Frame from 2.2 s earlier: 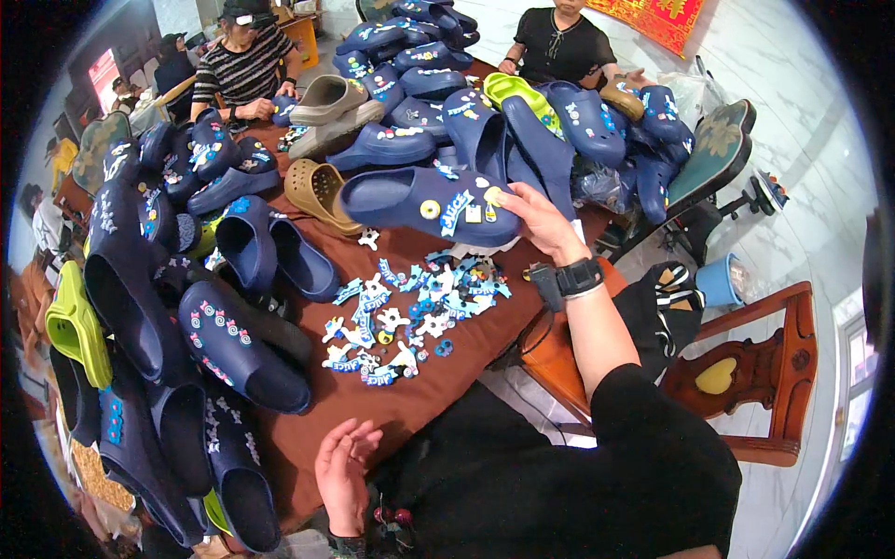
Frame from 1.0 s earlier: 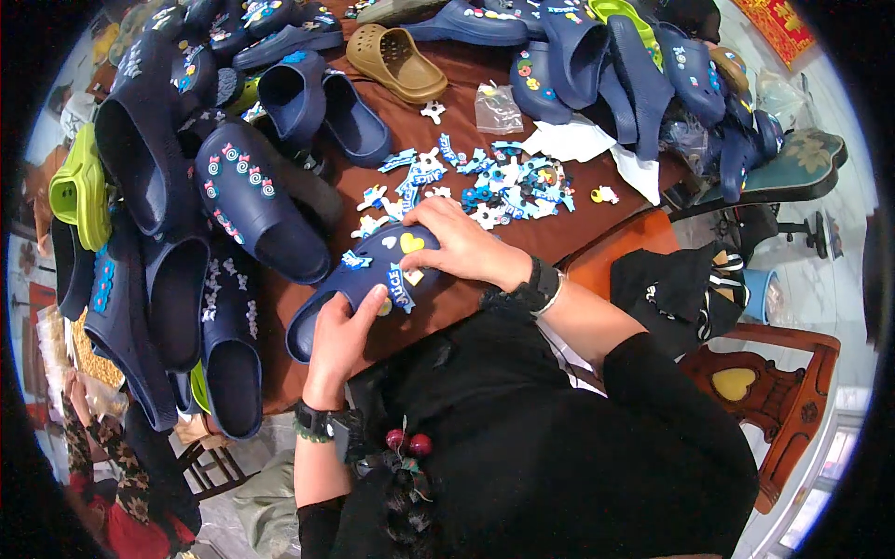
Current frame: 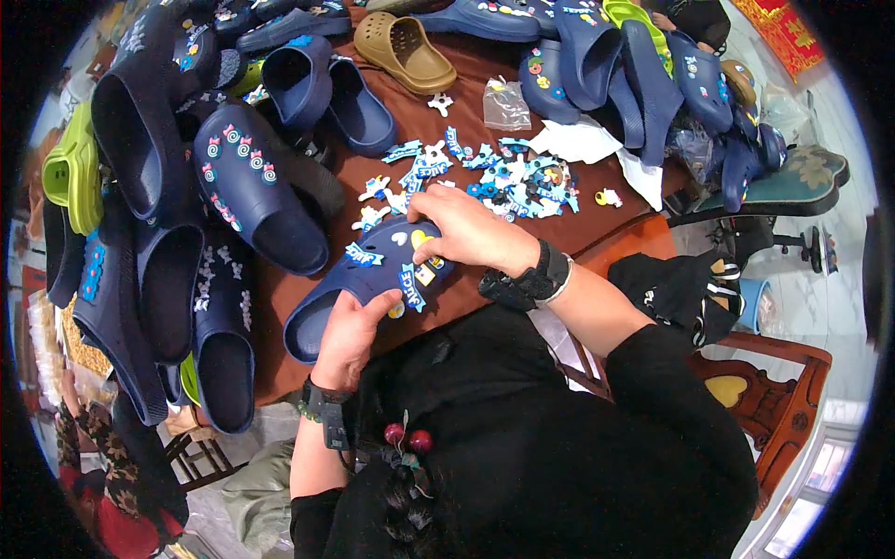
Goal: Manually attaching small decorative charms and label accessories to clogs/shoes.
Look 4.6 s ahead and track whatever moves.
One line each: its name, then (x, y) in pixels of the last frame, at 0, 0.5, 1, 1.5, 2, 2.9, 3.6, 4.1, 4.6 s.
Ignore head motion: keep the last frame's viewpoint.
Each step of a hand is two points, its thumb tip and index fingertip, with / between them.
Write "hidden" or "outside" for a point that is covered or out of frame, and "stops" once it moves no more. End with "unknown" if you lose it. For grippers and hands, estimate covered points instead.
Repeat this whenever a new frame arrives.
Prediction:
yellow heart charm: (420, 239) (430, 209) hidden hidden hidden hidden hidden hidden hidden
small yellow and black charm: (435, 261) (435, 261) (436, 261) (430, 255) (417, 249) hidden (450, 183) (475, 217) hidden
white and yellow square charm: (424, 275) (425, 275) (426, 275) (421, 271) (412, 264) (410, 257) (429, 271) (419, 260) (419, 260)
right hand: (417, 253)/(416, 221) (419, 252)/(421, 238) (439, 232)/(433, 223) (440, 280)/(428, 241) (421, 256)/(426, 250) (425, 255)/(409, 239) (423, 176)/(415, 184) (473, 183)/(458, 191) (422, 279)/(423, 248)

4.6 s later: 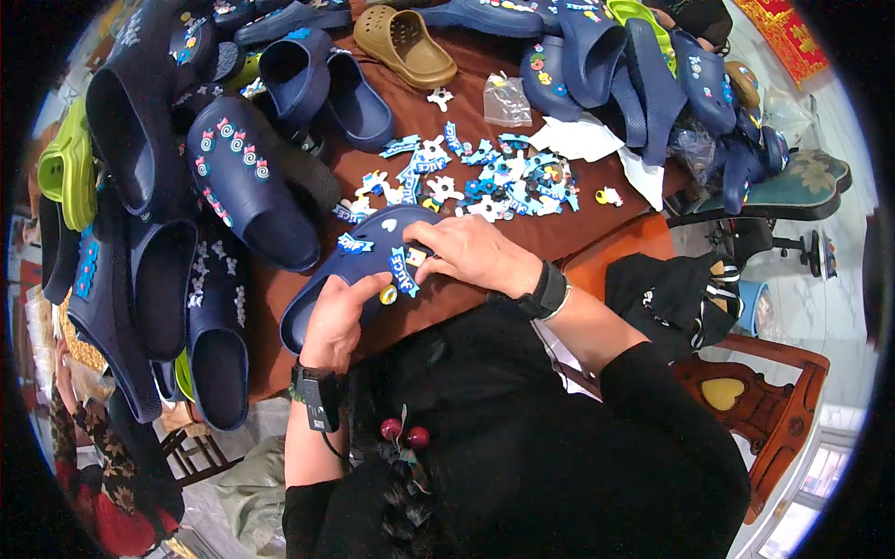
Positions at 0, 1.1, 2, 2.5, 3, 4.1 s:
navy clog with ALICE charms: (364, 271) (364, 270) (366, 272) (371, 276) (346, 288) (360, 266)
small yellow and black charm: hidden hidden hidden (453, 61) (315, 3) hidden
round yellow and white charm: (387, 295) (387, 294) (391, 296) (400, 302) (380, 313) (377, 284)
left hand: (388, 275)/(390, 251) (385, 280)/(385, 252) (388, 264)/(386, 255) (397, 277)/(392, 262) (409, 280)/(405, 267) (360, 248)/(359, 257)
right hand: (418, 276)/(420, 245) (409, 265)/(407, 256) (463, 162)/(465, 205) (438, 42)/(430, 48) outside (389, 318)/(380, 277)

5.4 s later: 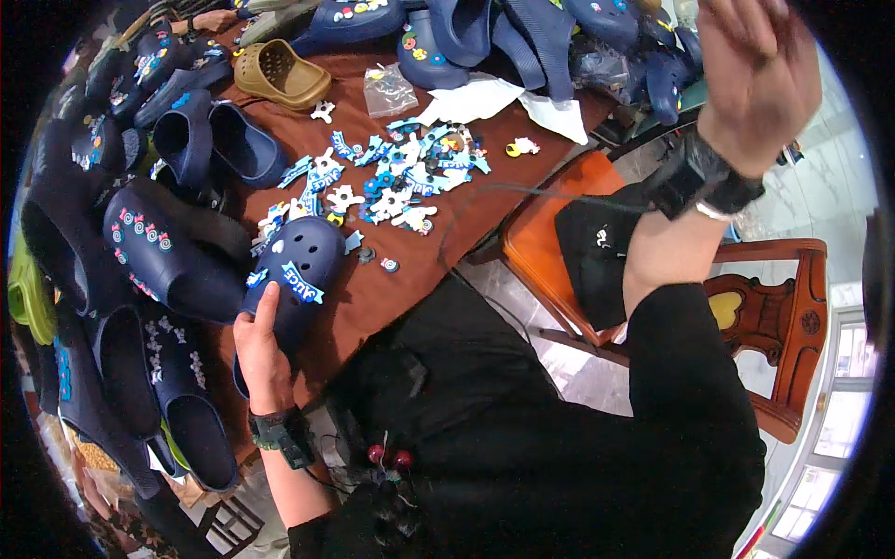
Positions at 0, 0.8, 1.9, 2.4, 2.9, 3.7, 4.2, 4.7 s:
navy clog with ALICE charms: (288, 286) (289, 286) (293, 305) (293, 307) (296, 313) (295, 317) stops
blue ALICE banner charm: hidden hidden hidden hidden hidden (409, 151) (327, 281) (310, 303)
left hand: (271, 286)/(276, 292) (282, 289)/(285, 278) (328, 313)/(313, 287) (292, 315)/(289, 292) (280, 319)/(288, 306) (288, 323)/(290, 306) (299, 325)/(300, 308) (275, 313)/(295, 308)

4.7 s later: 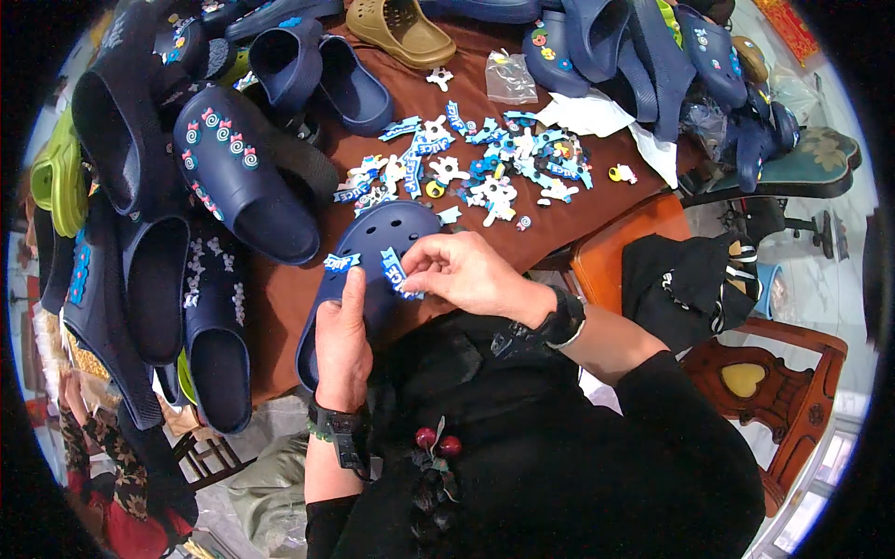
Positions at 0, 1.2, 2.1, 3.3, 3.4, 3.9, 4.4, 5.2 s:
navy clog with ALICE charms: (365, 282) (362, 288) (388, 287) (379, 313) (374, 315) (368, 320) (372, 319) (369, 327)
blue ALICE banner charm: (396, 268) (393, 267) (412, 301) hidden hidden hidden hidden hidden
blue ALICE banner charm: hidden hidden (545, 167) (410, 255) (394, 282) (381, 316) (370, 320) (389, 326)
left hand: (351, 268)/(370, 267) (393, 301)/(390, 303) (351, 306)/(362, 297) (403, 345)/(397, 317) (403, 343)/(397, 315) (403, 345)/(397, 317) (396, 342)/(398, 325) (417, 345)/(409, 320)
right hand: (407, 284)/(404, 275) (409, 288)/(399, 255) (541, 181)/(551, 167) (416, 263)/(407, 245) (399, 294)/(391, 275) (391, 317)/(383, 299) (383, 321)/(386, 309) (404, 322)/(413, 314)

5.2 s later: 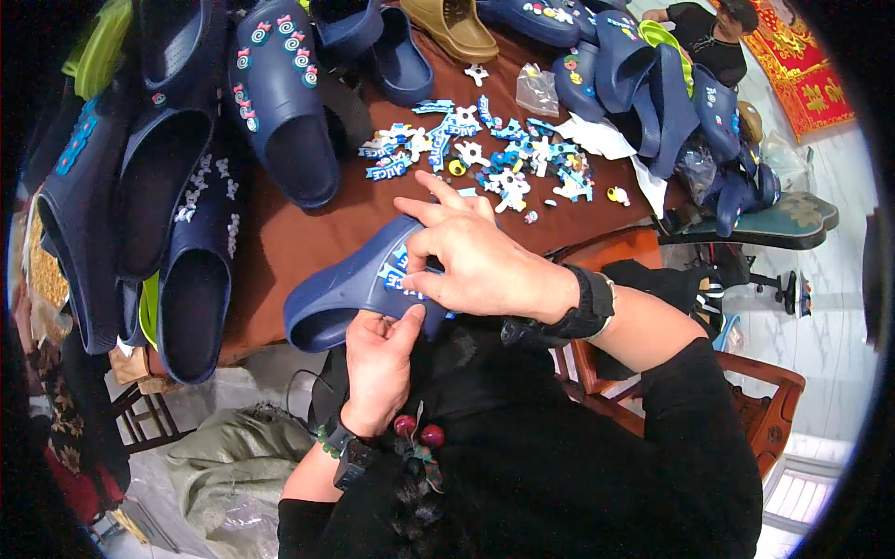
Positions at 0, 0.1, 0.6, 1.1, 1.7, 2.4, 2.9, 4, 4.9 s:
navy clog with ALICE charms: (375, 284) (376, 285) (394, 277) (393, 279) (386, 275) (392, 270) (393, 267) (418, 245) (418, 243)
blue ALICE banner charm: (400, 284) (402, 285) (390, 283) (399, 286) (401, 283) (391, 279) (390, 269) (390, 264) (394, 261)
left hand: (422, 309)/(417, 284) (422, 307)/(416, 283) (387, 292)/(404, 289) (382, 287)/(390, 274) (387, 283)/(390, 271) (389, 285)/(389, 264) (396, 276)/(385, 250) (389, 242)/(403, 228) (394, 231)/(406, 224)
right hand: (417, 282)/(427, 275) (420, 284)/(430, 274) (406, 277)/(399, 218) (410, 281)/(398, 237) (413, 272)/(399, 224) (406, 277)/(402, 221) (407, 289)/(404, 226) (561, 192)/(575, 178) (612, 188)/(610, 186)

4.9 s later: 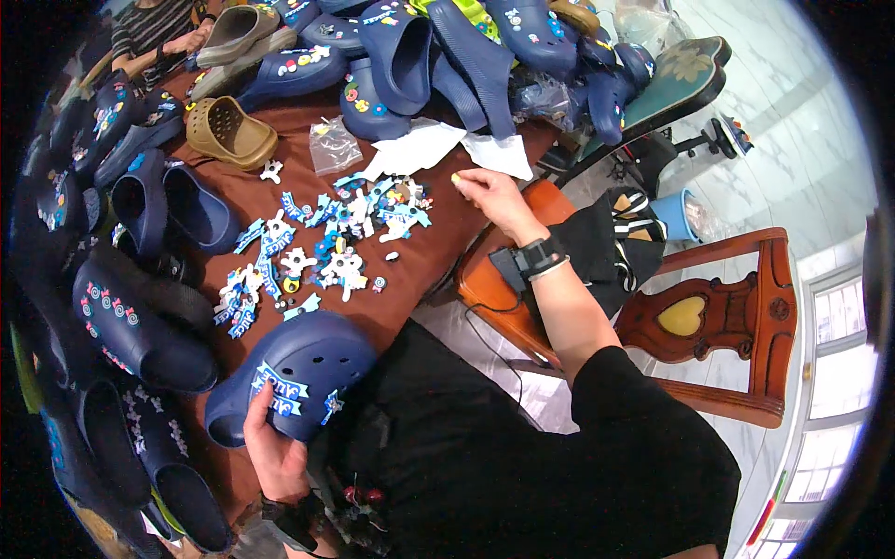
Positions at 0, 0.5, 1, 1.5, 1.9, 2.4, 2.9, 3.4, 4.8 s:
navy clog with ALICE charms: (291, 377) (291, 380) (291, 380) (289, 378) (286, 376) (283, 375) (280, 383) (281, 386) (270, 398)
blue ALICE banner charm: (281, 404) (289, 405) (289, 406) (282, 401) (278, 391) (281, 387) (288, 388) (293, 390) hidden
small yellow charm: (456, 179) (402, 172) (305, 275) (300, 303) (300, 303) hidden hidden hidden hidden
blue ALICE banner charm: hidden hidden hidden hidden (408, 219) (359, 248) (296, 342) (298, 358) (282, 370)
left hand: (263, 383)/(275, 366) (284, 403)/(277, 368) (272, 386)/(287, 368) (266, 381)/(279, 363) (260, 368)/(279, 351) (265, 366)/(280, 351) (269, 369)/(279, 352) (271, 370)/(280, 351) (282, 379)/(268, 360)
right hand: (456, 187)/(456, 184) (421, 158)/(415, 165) (320, 271)/(323, 266) (421, 213)/(426, 199) (428, 223)/(425, 204) (358, 255)/(356, 254) (294, 348)/(295, 333) (303, 360)/(281, 327) (277, 366)/(280, 349)

